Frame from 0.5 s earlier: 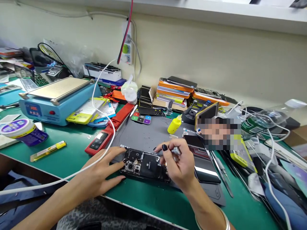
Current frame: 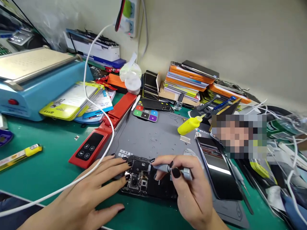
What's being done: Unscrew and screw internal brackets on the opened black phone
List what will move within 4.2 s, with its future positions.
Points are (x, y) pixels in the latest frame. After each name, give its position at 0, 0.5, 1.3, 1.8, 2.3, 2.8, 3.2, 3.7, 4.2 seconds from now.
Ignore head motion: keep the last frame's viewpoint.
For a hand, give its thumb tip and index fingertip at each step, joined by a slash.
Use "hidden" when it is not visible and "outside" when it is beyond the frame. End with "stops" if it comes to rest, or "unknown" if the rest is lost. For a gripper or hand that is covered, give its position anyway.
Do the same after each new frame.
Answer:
grey precision screwdriver: (171, 170) (163, 163) (182, 160) (159, 156) (145, 153) (142, 154) (142, 153) (144, 151) (144, 151)
left hand: (114, 194)/(127, 181) (116, 207)/(125, 186) (119, 178)/(128, 158) (125, 168)/(134, 160) (122, 167)/(132, 158) (125, 161)/(128, 161) (122, 162)/(125, 168) (121, 181)/(123, 172) (121, 163)/(126, 165)
right hand: (174, 167)/(170, 171) (169, 164)/(166, 167) (173, 162)/(175, 155) (154, 149)/(145, 151) (134, 162)/(136, 161) (134, 158)/(132, 166) (137, 158)/(135, 166) (137, 159)/(138, 165) (135, 158)/(135, 166)

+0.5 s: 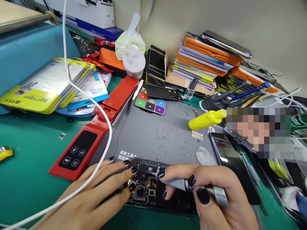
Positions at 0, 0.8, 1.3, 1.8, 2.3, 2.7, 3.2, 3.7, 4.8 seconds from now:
grey precision screwdriver: (187, 185) (217, 183) (175, 166) (152, 157) (149, 158) (149, 157) (151, 155) stops
left hand: (118, 219)/(128, 194) (120, 190)/(132, 165) (128, 178)/(140, 167) (123, 177)/(137, 164) (127, 169)/(131, 166) (124, 170)/(127, 176) (124, 194)/(125, 179) (122, 170)/(128, 172) (135, 221)/(134, 190)
right hand: (196, 187)/(193, 194) (196, 177)/(208, 176) (166, 155)/(153, 157) (139, 168)/(142, 168) (139, 164)/(137, 175) (143, 164)/(141, 175) (143, 165)/(144, 175) (141, 164)/(141, 175) (139, 162)/(141, 171)

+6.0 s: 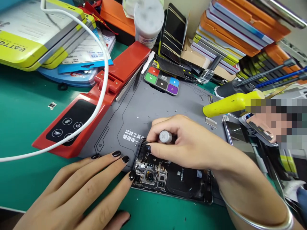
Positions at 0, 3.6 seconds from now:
grey precision screwdriver: (166, 137) (173, 131)
right hand: (152, 145)/(152, 153) (153, 145)/(167, 146)

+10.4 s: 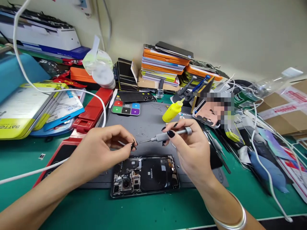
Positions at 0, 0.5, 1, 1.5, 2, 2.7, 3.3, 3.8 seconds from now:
grey precision screwdriver: (167, 135) (164, 139) (164, 141) (161, 150) (159, 164) (140, 157) (149, 153) (148, 163)
left hand: (131, 141)/(131, 147) (136, 142)/(124, 138) (131, 142)/(127, 138) (129, 148)/(128, 146) (91, 185)/(99, 171) (107, 167)/(114, 160) (116, 153)/(118, 159) (100, 174)/(110, 171)
right hand: (166, 129)/(177, 129) (163, 135)/(175, 137) (163, 138)/(174, 140) (154, 149)/(164, 153) (154, 161)/(167, 169) (135, 157)/(142, 160) (146, 152)/(153, 156) (143, 163)/(156, 166)

